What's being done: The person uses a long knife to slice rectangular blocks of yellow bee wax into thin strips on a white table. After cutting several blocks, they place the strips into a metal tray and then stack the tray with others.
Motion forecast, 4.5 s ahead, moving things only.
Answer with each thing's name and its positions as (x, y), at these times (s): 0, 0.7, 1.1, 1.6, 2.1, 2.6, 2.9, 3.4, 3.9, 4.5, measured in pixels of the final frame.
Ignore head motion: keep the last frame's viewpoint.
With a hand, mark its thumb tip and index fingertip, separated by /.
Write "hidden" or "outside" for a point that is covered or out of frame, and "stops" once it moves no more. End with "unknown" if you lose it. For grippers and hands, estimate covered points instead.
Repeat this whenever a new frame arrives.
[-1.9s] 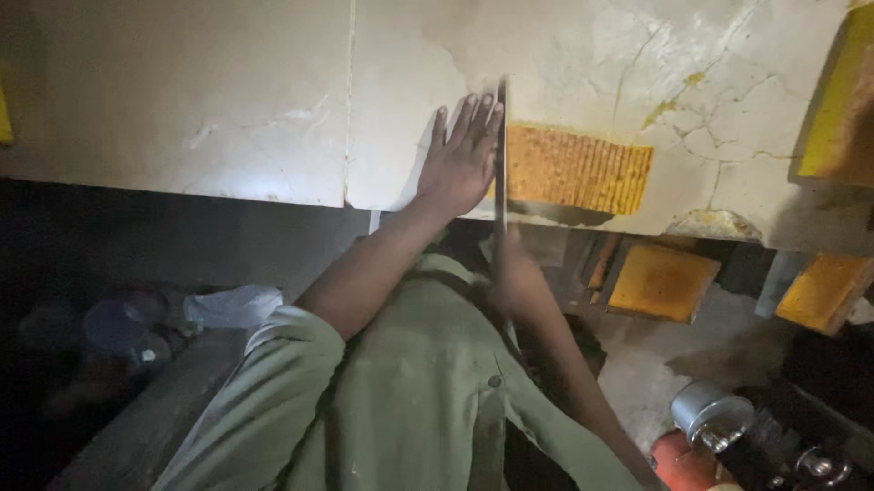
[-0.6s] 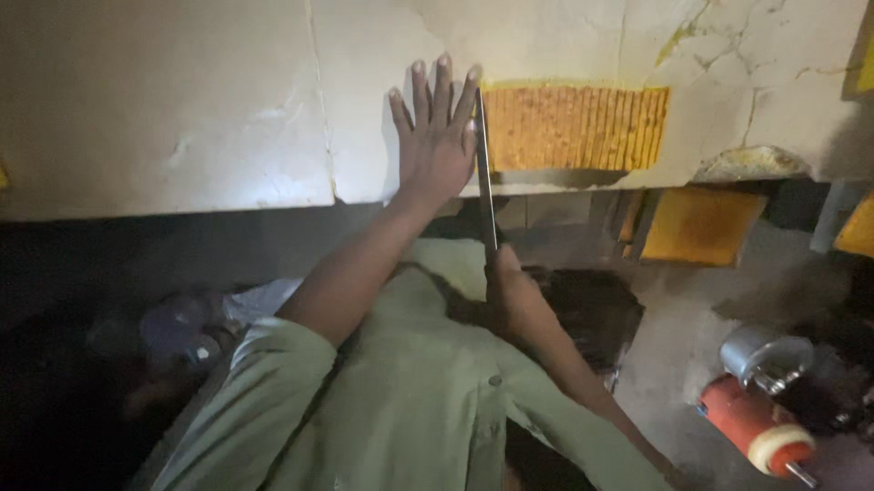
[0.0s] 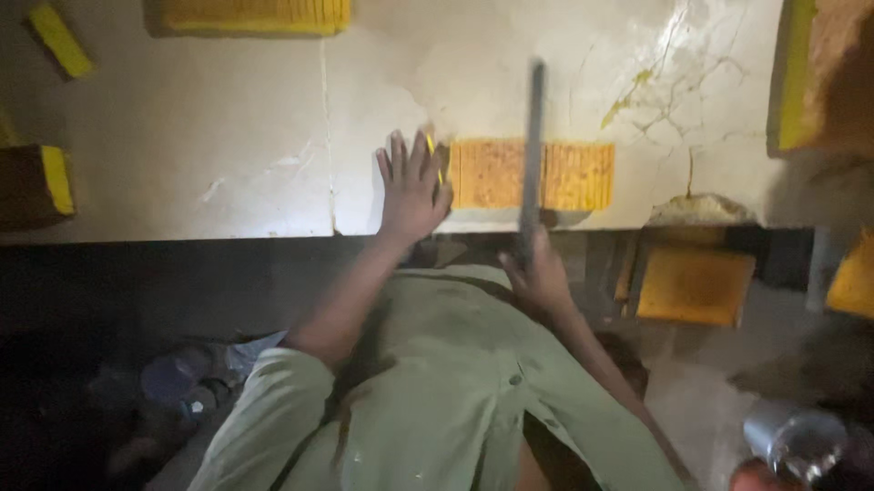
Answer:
long knife: (533, 170) (615, 120) (529, 79) (340, 3) (489, 110) (728, 151) (654, 229) (760, 232) (814, 127) (648, 186)
speckled orange wax block: (530, 175) (530, 175) (462, 164) (254, 66) (245, 59) (253, 67) stops
orange wax block with dark spot: hidden hidden hidden hidden hidden hidden hidden (785, 80) (739, 105) (554, 150)
yellow wax offcut strip: (436, 155) (559, 8) outside outside outside hidden hidden hidden hidden hidden
left hand: (442, 178)/(433, 135) (533, 110)/(527, 45) (431, 219)/(396, 174) (235, 120)/(184, 71) (224, 80)/(144, 46) (504, 213)/(480, 170) (634, 223)/(652, 187) outside (741, 42)/(750, 2) (563, 205)/(562, 140)
right hand: (503, 258)/(525, 232) (627, 195)/(634, 181) (541, 155)/(544, 141) (378, 89)/(369, 64) (540, 133)/(539, 119) (698, 216)/(699, 214) (654, 297)/(679, 274) (730, 263)/(735, 273) (753, 182)/(754, 187) (648, 250)/(647, 243)

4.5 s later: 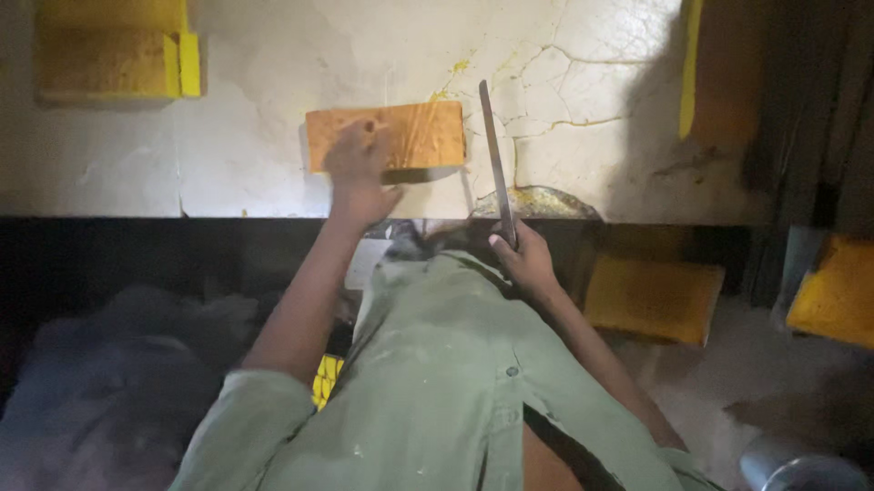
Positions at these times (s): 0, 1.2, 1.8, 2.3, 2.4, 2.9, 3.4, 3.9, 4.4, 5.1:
long knife: (497, 175) (430, 187) (477, 188) (444, 190) (439, 153) (432, 217) (415, 162) (429, 152) (432, 216) (426, 216)
orange wax block with dark spot: (386, 138) (346, 169) (347, 163) stops
left hand: (405, 191)/(384, 127) (421, 169)/(414, 119) (422, 202)/(433, 175) (408, 164)/(407, 122) (411, 163)/(410, 122) (420, 168)/(412, 124) (413, 162)/(407, 119) (411, 160)/(404, 115) (408, 166)/(402, 124) (399, 164)/(392, 120)
right hand: (496, 240)/(503, 233) (426, 246)/(438, 231) (446, 255)/(464, 246) (453, 255)/(462, 227) (446, 222)/(456, 195) (417, 280)/(436, 245) (408, 238)/(425, 205) (422, 230)/(441, 196) (424, 278)/(440, 254) (413, 295)/(435, 253)

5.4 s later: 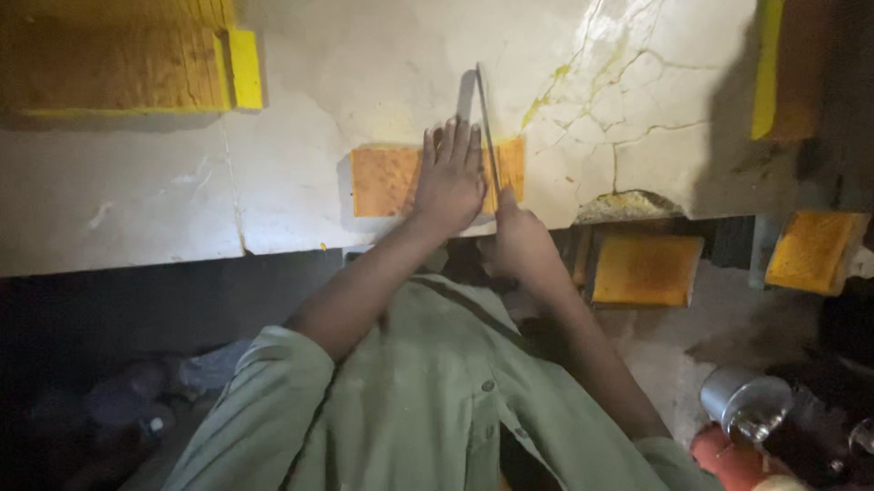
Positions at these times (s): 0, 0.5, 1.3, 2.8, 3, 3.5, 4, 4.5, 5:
long knife: (493, 157) (487, 203) (482, 166) (459, 145) (480, 232) (451, 150) (461, 175) (458, 215) (457, 223)
left hand: (482, 178)/(474, 126) (480, 180)/(470, 133) (474, 171)/(462, 125) (455, 172)/(445, 125) (455, 179)/(444, 132) (446, 175)/(437, 128) (446, 173)/(435, 132) (442, 182)/(429, 138) (435, 181)/(423, 131)
right hand: (486, 241)/(507, 197) (490, 283)/(504, 250) (479, 245)/(496, 214) (452, 239)/(474, 188) (468, 318)/(482, 256) (445, 247)/(467, 204) (458, 251)/(476, 211) (462, 300)/(471, 247) (452, 303)/(463, 249)

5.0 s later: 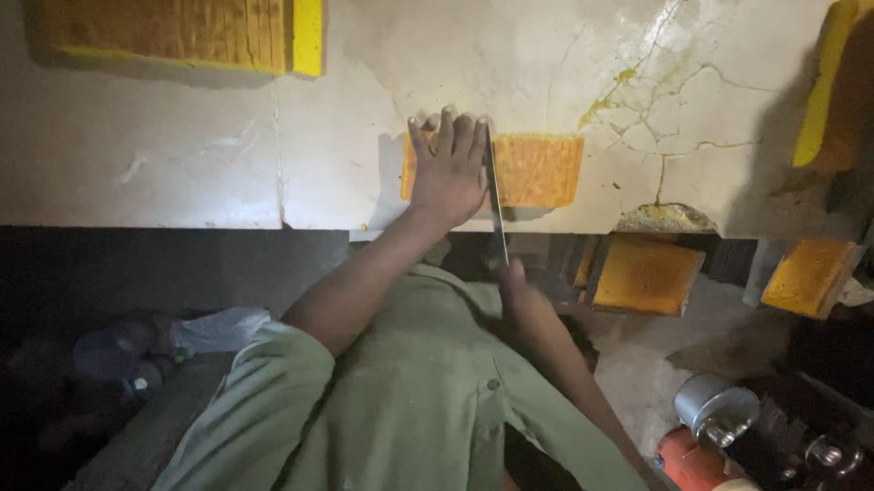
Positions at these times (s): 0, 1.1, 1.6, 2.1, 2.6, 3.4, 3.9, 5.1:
long knife: (498, 218) (481, 151) (471, 196) (478, 225) (462, 137) (464, 224) (447, 131) (447, 148)
left hand: (482, 172)/(478, 120) (469, 157)/(462, 108) (465, 165)/(458, 116) (465, 171)/(459, 118) (455, 164)/(451, 111) (450, 165)/(444, 115) (441, 158)/(436, 108) (429, 158)/(426, 105)
right hand: (484, 297)/(502, 245) (457, 227)/(474, 179) (472, 283)/(491, 238) (458, 306)/(483, 249) (446, 232)/(470, 188) (447, 301)/(465, 253) (442, 224)/(462, 168) (432, 231)/(454, 185)

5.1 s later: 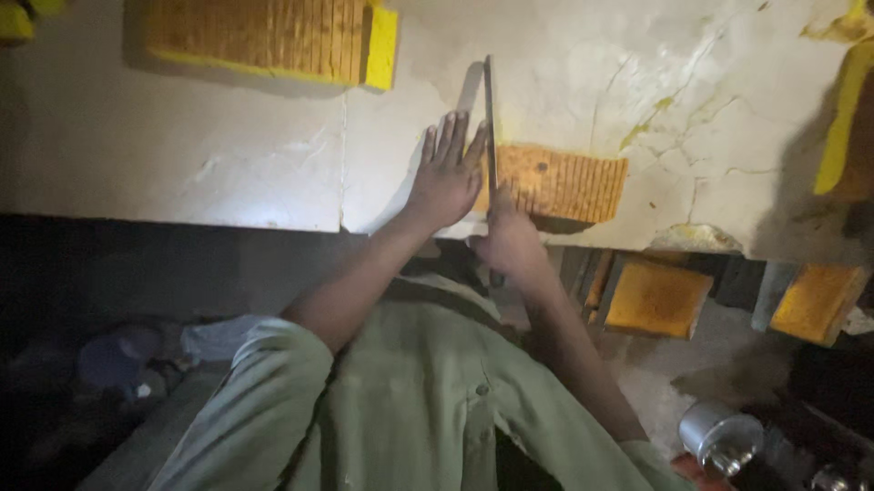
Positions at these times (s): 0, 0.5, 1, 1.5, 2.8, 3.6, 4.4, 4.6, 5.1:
long knife: (493, 164) (482, 208) (485, 239) (502, 160) (412, 31) hidden (408, 5) (570, 184) (631, 308)
speckled orange wax block: (257, 37) (257, 37) (257, 37) (257, 37) (257, 37) (273, 62) outside stops
orange wax block with dark spot: (539, 183) (541, 181) (542, 182) (543, 179) (258, 114) (237, 142) (93, 70) stops
left hand: (479, 172)/(482, 122) (479, 174)/(476, 124) (472, 173)/(471, 126) (452, 156)/(447, 120) (262, 133)/(221, 72) (378, 141)/(387, 103) (329, 167)/(315, 123) (421, 210)/(396, 162) (626, 253)/(656, 218)
right hand: (474, 242)/(497, 199) (469, 284)/(491, 259) (457, 317)/(490, 262) (497, 240)/(515, 196) (412, 106)/(409, 93) (394, 6)/outside (421, 58)/(417, 47) (571, 228)/(567, 218) (624, 362)/(640, 344)

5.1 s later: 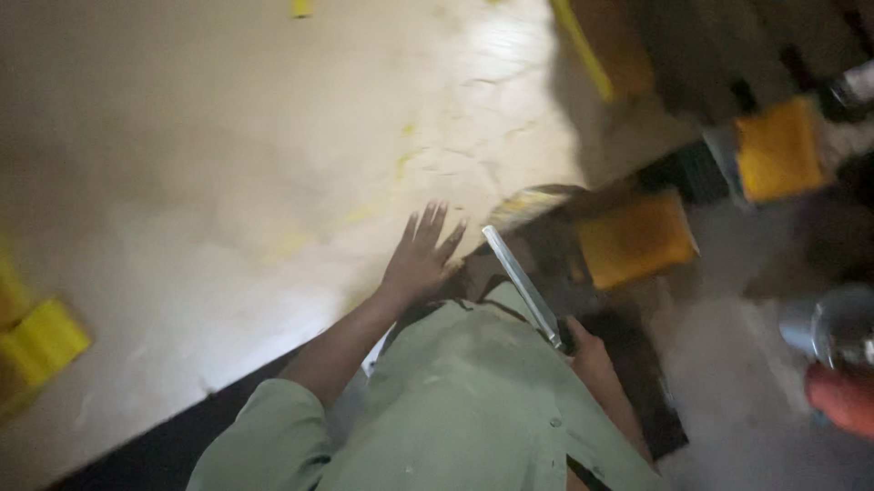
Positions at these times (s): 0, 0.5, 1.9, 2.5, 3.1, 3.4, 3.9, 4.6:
long knife: (530, 297) hidden (522, 251) (477, 266) (415, 216) (455, 278) (489, 257) (401, 208)
smooth orange wax block: hidden hidden (340, 211) (352, 239) (353, 262) (350, 265) (346, 265) (343, 267)
yellow wax offcut strip: hidden hidden hidden hidden hidden (420, 225) (422, 216) (404, 127)
left hand: (463, 264)/(464, 221) (548, 85)/(549, 38) (361, 279)/(314, 269) (420, 243)/(388, 179) (417, 229)/(393, 193) (419, 235)/(395, 198) (442, 264)/(440, 238) (406, 229)/(383, 196)
right hand: (549, 353)/(560, 324) (612, 306)/(604, 304) (546, 290)/(549, 285) (492, 327)/(501, 297) (438, 259)/(443, 238) (477, 335)/(480, 307) (495, 321)/(505, 303) (428, 269)/(433, 240)

